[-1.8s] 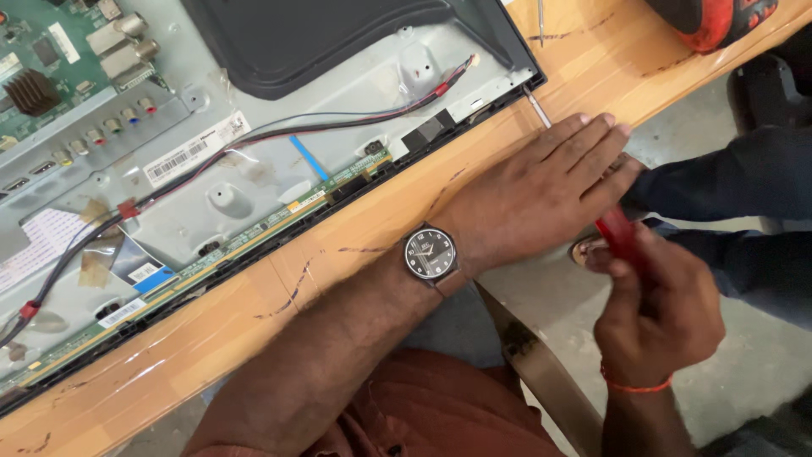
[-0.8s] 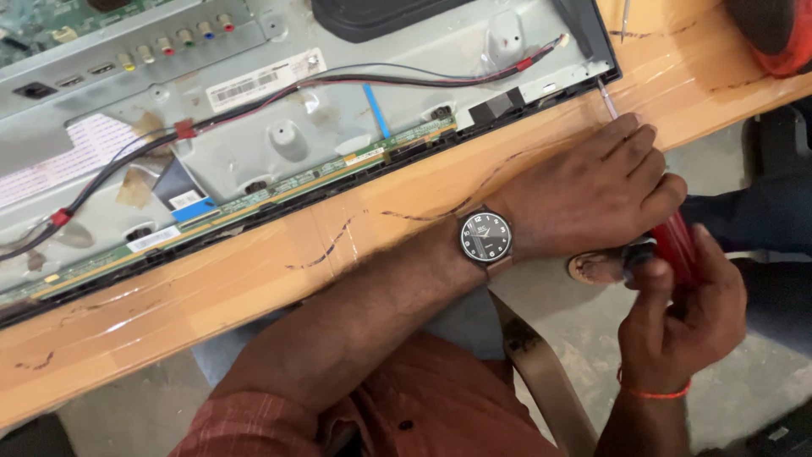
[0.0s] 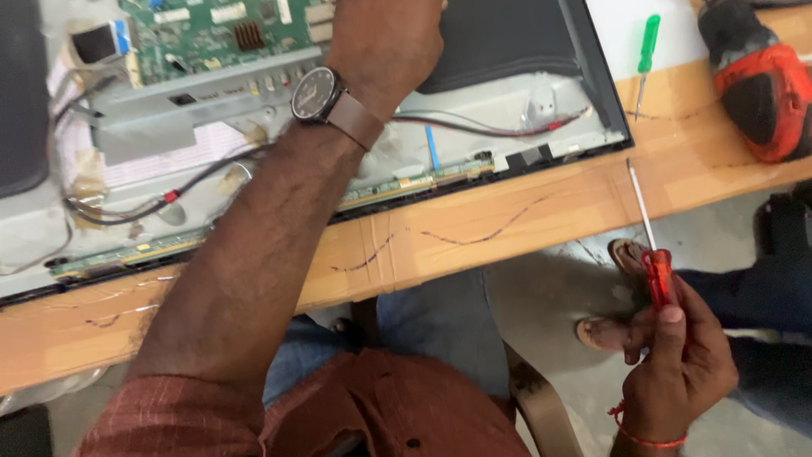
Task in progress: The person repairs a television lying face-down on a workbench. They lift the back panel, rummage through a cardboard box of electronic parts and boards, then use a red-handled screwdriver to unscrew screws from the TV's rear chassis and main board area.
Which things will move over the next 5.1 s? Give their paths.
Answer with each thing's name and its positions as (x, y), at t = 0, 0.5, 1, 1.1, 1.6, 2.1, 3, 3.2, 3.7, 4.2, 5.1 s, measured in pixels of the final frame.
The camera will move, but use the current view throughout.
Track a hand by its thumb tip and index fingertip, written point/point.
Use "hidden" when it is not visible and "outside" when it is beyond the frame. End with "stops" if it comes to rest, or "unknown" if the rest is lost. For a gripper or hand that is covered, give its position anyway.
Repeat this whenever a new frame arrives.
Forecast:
red-handled screwdriver: (655, 254) (645, 272) (580, 292) (562, 300) (517, 304) (524, 307) (527, 303) (526, 289) (514, 277) (519, 280) (533, 274)
small black screw: hidden hidden hidden hidden (450, 221) (456, 229) (495, 205) (497, 192) (484, 183) (484, 182) (494, 181)
right hand: (674, 304)/(668, 281) (669, 327)/(655, 297) (618, 347)/(598, 309) (604, 356)/(581, 317) (563, 355)/(554, 317) (569, 354)/(566, 319) (555, 357)/(539, 324) (554, 343)/(535, 313) (542, 329)/(523, 300) (556, 321)/(522, 321) (576, 359)/(561, 339)

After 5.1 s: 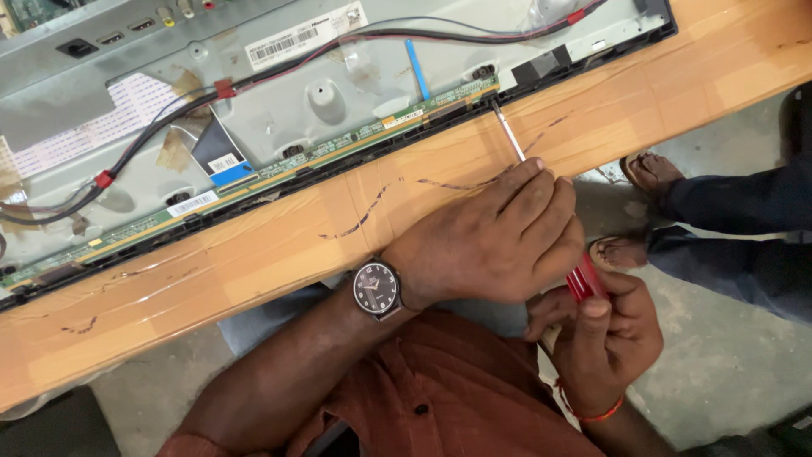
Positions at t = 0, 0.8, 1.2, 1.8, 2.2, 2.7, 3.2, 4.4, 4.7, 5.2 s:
left hand: (554, 232)/(569, 204) (540, 230)/(555, 201) (539, 232)/(552, 199) (539, 235)/(548, 200) (534, 239)/(550, 199) (538, 233)/(564, 195) (543, 238)/(566, 201) (455, 172)/(481, 103) (444, 127)/(459, 73) (448, 136)/(501, 70)
right hand: (602, 297)/(582, 276) (565, 293)/(591, 280) (581, 286)/(580, 262) (594, 274)/(556, 236) (585, 264)/(542, 251) (579, 281)/(574, 244) (569, 310)/(576, 268) (541, 257)/(572, 230) (535, 248)/(567, 218) (563, 244)/(545, 218)

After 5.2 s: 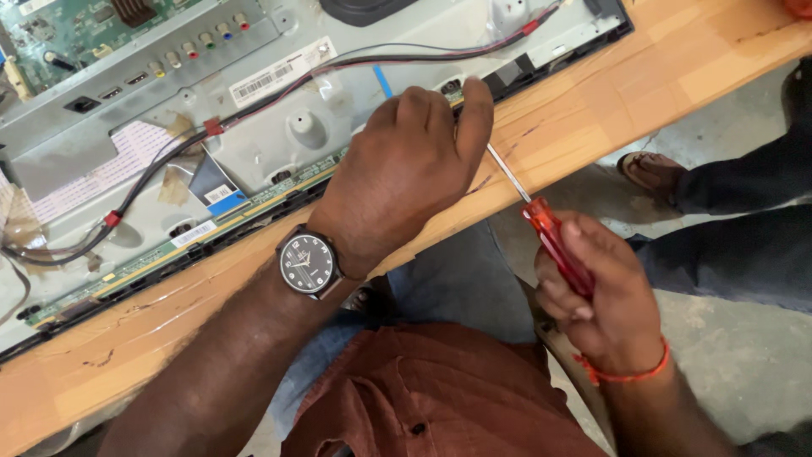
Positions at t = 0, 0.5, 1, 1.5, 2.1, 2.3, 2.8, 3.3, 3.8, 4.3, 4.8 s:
red-handled screwdriver: (530, 203) (518, 209) (517, 207) (526, 215) stops
left hand: (427, 146)/(466, 78) (423, 140)/(472, 62) (469, 175)/(506, 119) (513, 238)/(526, 202) (508, 240)/(515, 198) (510, 237)/(516, 197) (515, 251)/(531, 204) (522, 237)/(529, 206) (523, 232)/(532, 204) (525, 236)/(535, 202) (524, 234)/(534, 198)
right hand: (550, 238)/(532, 215) (536, 229)/(512, 216) (539, 220)/(522, 237) (576, 222)/(527, 243) (521, 267)/(551, 235) (524, 263)/(550, 233) (557, 271)/(534, 263) (580, 268)/(540, 263) (593, 258)/(535, 267) (583, 248)/(533, 253) (576, 255)/(536, 258)

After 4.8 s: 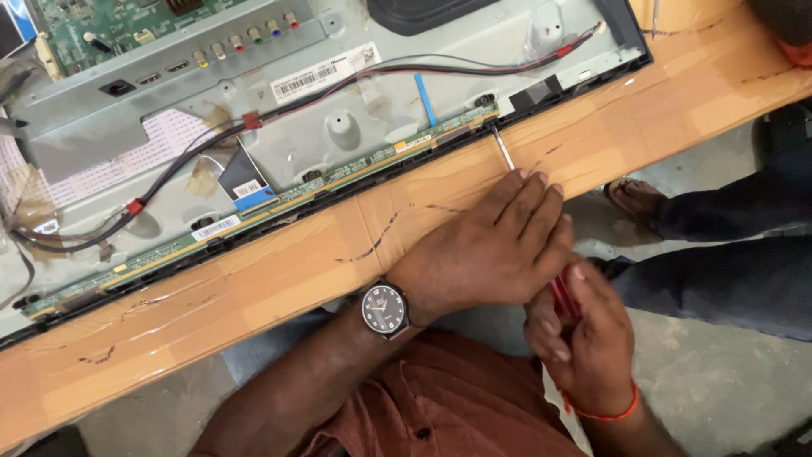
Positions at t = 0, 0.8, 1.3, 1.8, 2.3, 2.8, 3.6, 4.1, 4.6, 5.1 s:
red-handled screwdriver: (538, 228) (542, 223) (543, 225) (539, 221) (527, 221) (518, 222) (521, 226) stops
left hand: (539, 245)/(551, 210) (541, 238)/(564, 202) (540, 241)/(551, 209) (449, 181)/(462, 116) (447, 146)/(458, 103) (447, 144)/(472, 97) (468, 103)/(533, 17) (464, 108)/(527, 24) (467, 109)/(530, 28) (464, 117)/(531, 32)
right hand: (585, 267)/(545, 269) (583, 285)/(562, 254) (576, 267)/(550, 270) (541, 258)/(559, 240) (529, 257)/(557, 235) (527, 258)/(542, 233) (517, 255)/(541, 229) (526, 249)/(552, 239) (527, 245)/(554, 223) (522, 247)/(542, 233)

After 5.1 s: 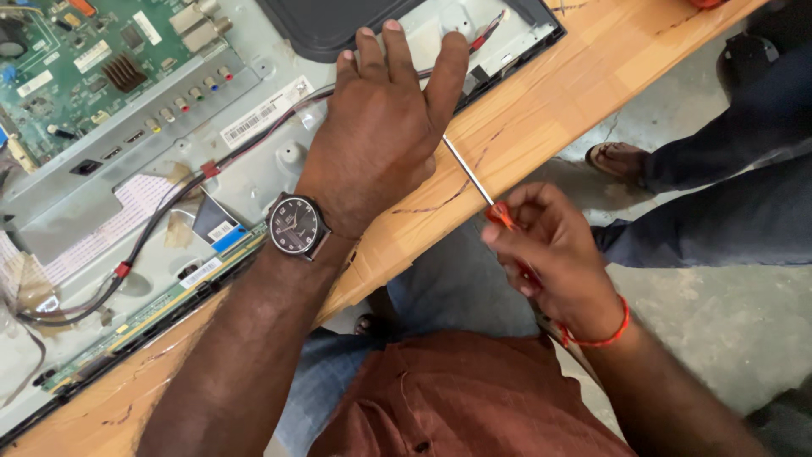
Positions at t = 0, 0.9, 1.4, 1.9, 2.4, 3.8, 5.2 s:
right hand: (494, 227)/(511, 211) (514, 214)/(513, 193) (507, 222)/(510, 198) (510, 227)/(524, 196) (502, 219)/(515, 197) (516, 213)/(524, 198) (522, 205)/(519, 199)

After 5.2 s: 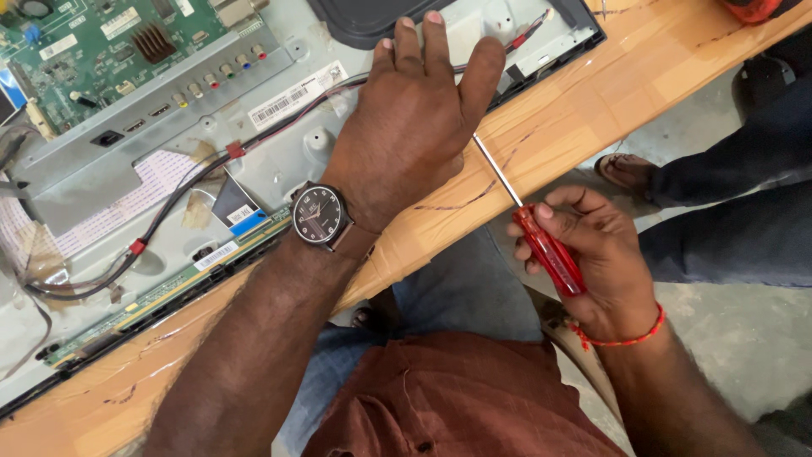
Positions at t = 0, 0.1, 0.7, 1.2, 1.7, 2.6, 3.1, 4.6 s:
red-handled screwdriver: (521, 208) (518, 209) (514, 208) (526, 222) (497, 269) (495, 274) (509, 274) (541, 260)
small black screw: hidden hidden hidden (474, 133) (434, 189) hidden hidden hidden
left hand: (446, 103)/(482, 30) (446, 103)/(481, 31) (441, 104)/(473, 37) (445, 137)/(462, 36) (420, 192)/(431, 171) (366, 109)/(361, 118) outside (407, 202)/(410, 180)
right hand: (545, 209)/(542, 202) (540, 209)/(533, 201) (514, 241)/(520, 207) (529, 252)/(534, 217) (509, 302)/(508, 260) (503, 302)/(504, 264) (518, 292)/(518, 261) (551, 295)/(554, 252)

